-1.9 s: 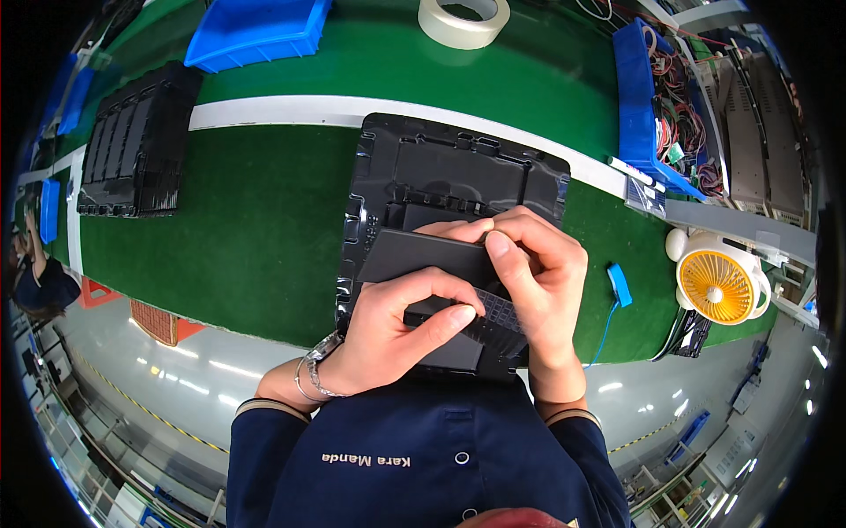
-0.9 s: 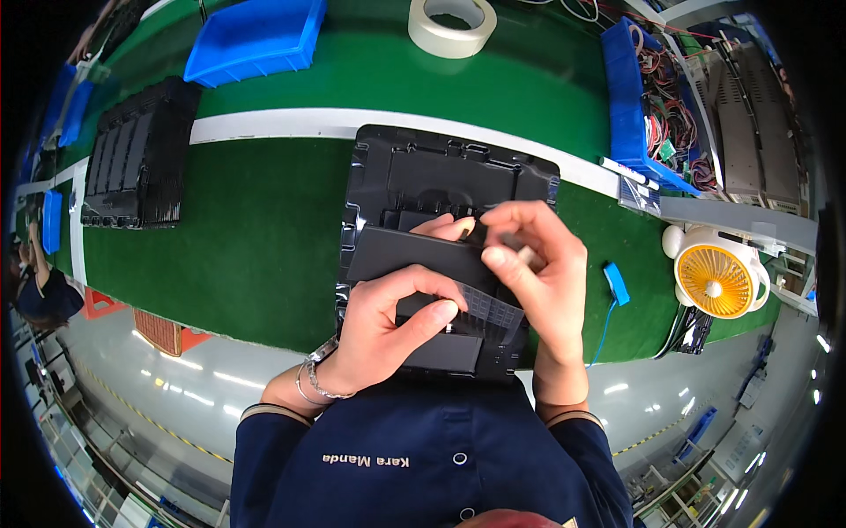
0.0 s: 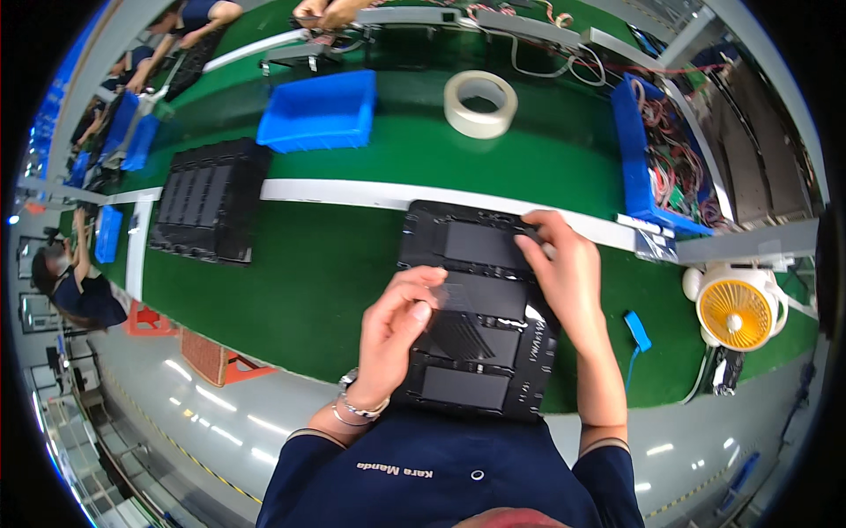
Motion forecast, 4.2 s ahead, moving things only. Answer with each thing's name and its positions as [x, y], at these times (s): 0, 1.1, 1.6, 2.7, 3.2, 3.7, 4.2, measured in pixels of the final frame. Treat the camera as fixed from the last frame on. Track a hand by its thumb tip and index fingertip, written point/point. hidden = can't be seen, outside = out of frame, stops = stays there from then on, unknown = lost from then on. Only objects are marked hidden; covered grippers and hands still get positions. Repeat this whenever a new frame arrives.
clear sheet of black adhesive strips: [463, 323] [458, 311] [464, 321] [442, 373] [456, 355] [469, 339] [463, 331]
left hand: [425, 308]/[435, 306] [440, 296]/[441, 290] [462, 303]/[461, 297] [446, 344]/[442, 343] [458, 352]/[454, 346] [468, 313]/[466, 306] [458, 316]/[455, 311]
right hand: [522, 242]/[532, 224] [539, 333]/[529, 318] [482, 302]/[495, 301] [538, 297]/[543, 308] [531, 317]/[535, 322] [524, 300]/[528, 304] [512, 308]/[518, 311]

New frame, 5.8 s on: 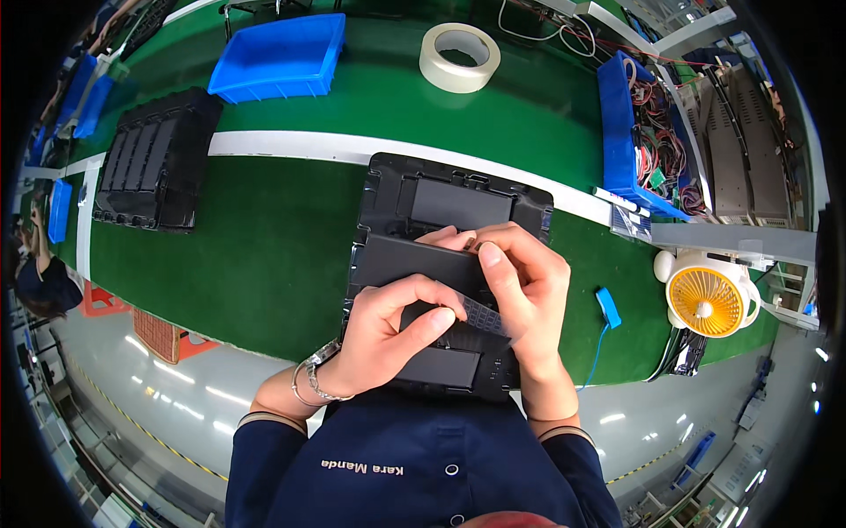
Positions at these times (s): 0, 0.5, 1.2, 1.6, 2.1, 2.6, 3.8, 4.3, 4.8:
black rectangular panel: [423, 265] [426, 265] [427, 267] [426, 266] [423, 270] [493, 257] [452, 256] stops
clear sheet of black adhesive strips: [481, 318] [486, 325] [487, 323] [487, 323] [480, 326] [344, 303] [448, 316] [448, 319] [451, 322]
left hand: [447, 314]/[452, 313] [452, 317]/[458, 319] [453, 315]/[461, 315] [453, 316]/[460, 315] [448, 319]/[451, 318] [298, 290]/[313, 287] [449, 287]/[453, 279] [453, 288]/[452, 281] [459, 295]/[459, 286]
right hand: [481, 248]/[474, 252] [480, 249]/[473, 255] [480, 250]/[475, 252] [477, 251]/[474, 250] [476, 251]/[487, 245] [529, 273]/[528, 257] [471, 295]/[482, 296] [469, 290]/[482, 291] [472, 296]/[487, 300]

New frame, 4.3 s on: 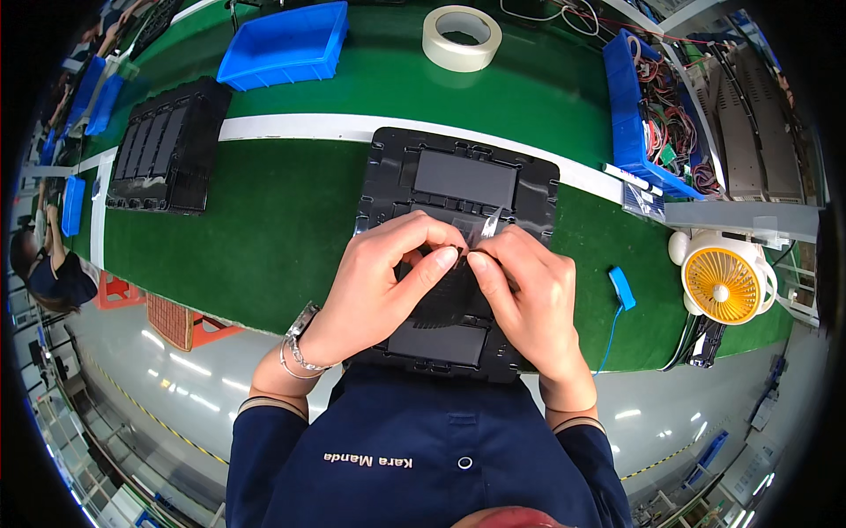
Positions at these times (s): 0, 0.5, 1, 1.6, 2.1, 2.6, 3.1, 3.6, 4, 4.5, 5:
black rectangular panel: [454, 289] [454, 289] [454, 289] [454, 289] [450, 280] [418, 273] [418, 280] [417, 284] stops
clear sheet of black adhesive strips: [449, 286] [452, 289] [429, 322] [426, 336] [428, 325] [467, 334] [478, 355] stops
left hand: [454, 253]/[453, 247] [459, 260]/[460, 251] [421, 287]/[418, 290] [427, 303]/[427, 299] [409, 309]/[411, 305] [435, 324]/[450, 327] [444, 332]/[448, 335] [445, 336]/[449, 341] stops
right hand: [471, 257]/[484, 258] [474, 262]/[490, 267] [513, 284]/[522, 291] [499, 288]/[505, 289] [500, 280]/[502, 288] [482, 290]/[479, 293] [480, 275]/[475, 269] [475, 277]/[472, 273] stops

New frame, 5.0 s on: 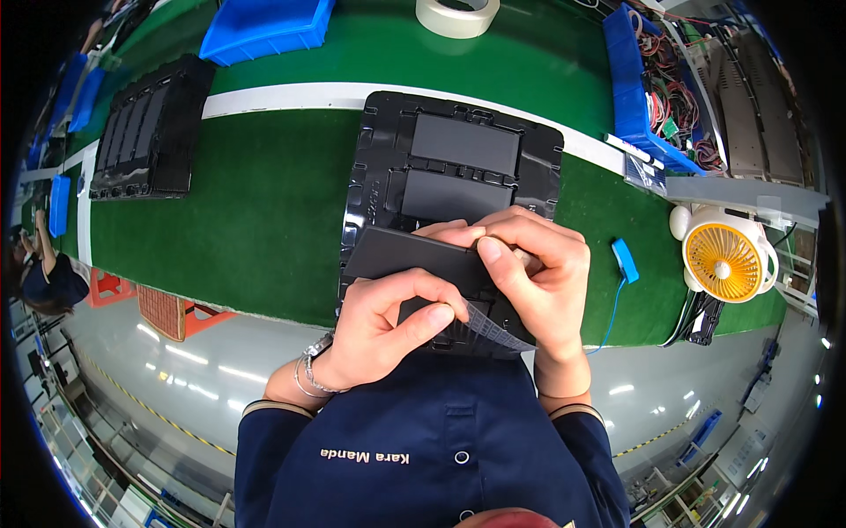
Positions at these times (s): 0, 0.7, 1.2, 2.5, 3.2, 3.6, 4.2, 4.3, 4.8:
black rectangular panel: [420, 257] [422, 222] [419, 240] [422, 239] [432, 230] [449, 254] stops
clear sheet of black adhesive strips: [489, 331] [459, 280] [451, 310] [455, 309] [476, 312] [421, 342] [408, 331] [404, 333] [435, 323]
left hand: [452, 313]/[460, 313] [423, 256]/[430, 263] [408, 273]/[416, 282] [413, 276]/[421, 286] [436, 273]/[446, 282] [385, 317]/[397, 315] [406, 299]/[399, 301] [406, 297]/[401, 297] [429, 297]/[433, 283]
right hand: [480, 243]/[476, 242] [542, 203]/[537, 195] [542, 210]/[529, 209] [549, 209]/[533, 211] [531, 226]/[534, 200] [503, 269]/[501, 248] [482, 253]/[500, 230] [480, 260]/[498, 237] [456, 329]/[470, 329]

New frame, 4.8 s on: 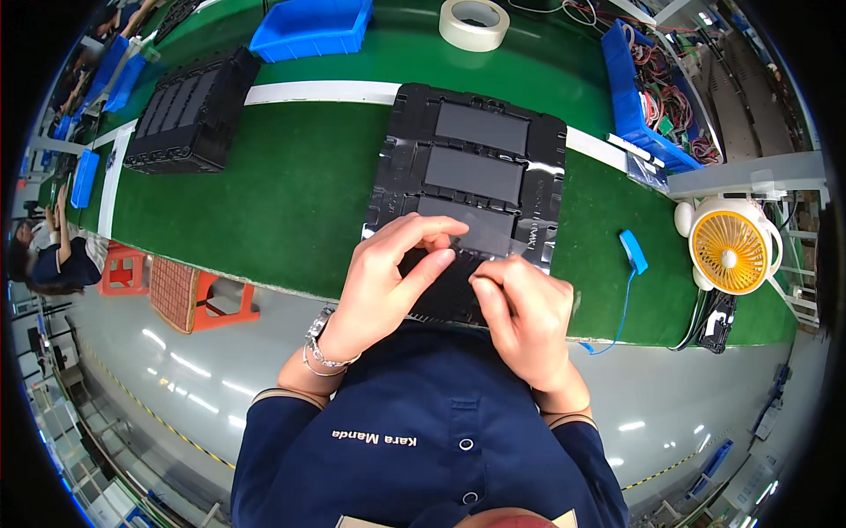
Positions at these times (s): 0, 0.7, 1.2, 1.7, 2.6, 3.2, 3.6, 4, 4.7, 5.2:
black rectangular panel: [462, 282] [462, 282] [462, 282] [462, 282] [472, 304] [478, 317] [467, 326] [443, 318] [451, 322] [481, 328]
clear sheet of black adhesive strips: [452, 280] [452, 293] [454, 297] hidden hidden hidden [463, 332] [363, 345] [404, 361] [416, 359]
left hand: [447, 253]/[451, 241] [466, 269]/[462, 262] [465, 273]/[462, 269] [423, 291]/[419, 288] [453, 306]/[453, 296] [445, 309]/[453, 305] [444, 313]/[446, 312] [346, 306]/[347, 312] [414, 345]/[412, 341] [423, 346]/[419, 344]
right hand: [473, 280]/[487, 279] [479, 263]/[489, 267] [477, 269]/[485, 274] [523, 267]/[527, 273] [469, 280]/[480, 280] [507, 318]/[512, 318] [500, 338]/[511, 340] [503, 344]/[515, 345] [499, 347]/[512, 348] [541, 346]/[546, 346]

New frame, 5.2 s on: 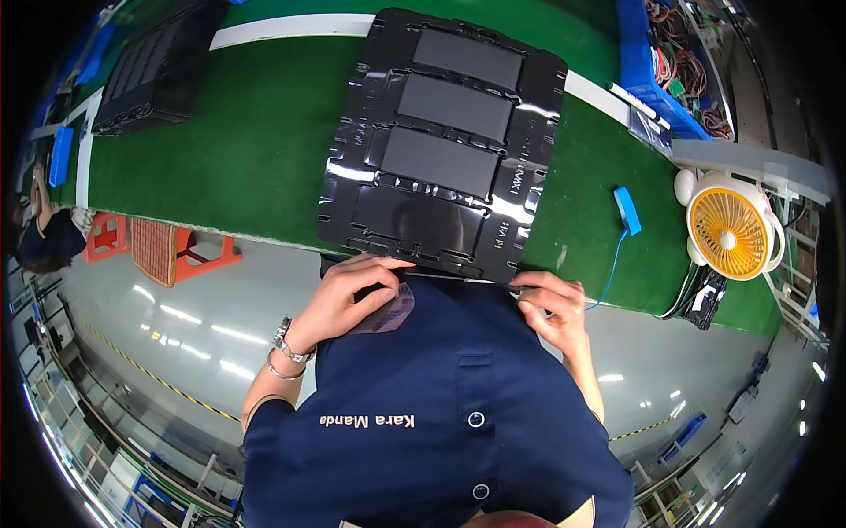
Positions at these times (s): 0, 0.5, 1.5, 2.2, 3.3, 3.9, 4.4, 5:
black rectangular panel: [456, 277] [457, 275] [408, 208] [405, 209] [396, 210] stops
clear sheet of black adhesive strips: [386, 308] [414, 304] [445, 288] [463, 275] stops
left hand: [394, 294]/[390, 292] [410, 286]/[413, 280] [408, 250]/[408, 264] [426, 257]/[427, 257] [420, 254]/[428, 252] [426, 257]/[432, 255] stops
right hand: [520, 301]/[525, 301] [506, 301]/[511, 301] [456, 258]/[460, 254] [458, 216]/[463, 212] [462, 211]/[462, 210] [462, 214]/[465, 214] stops

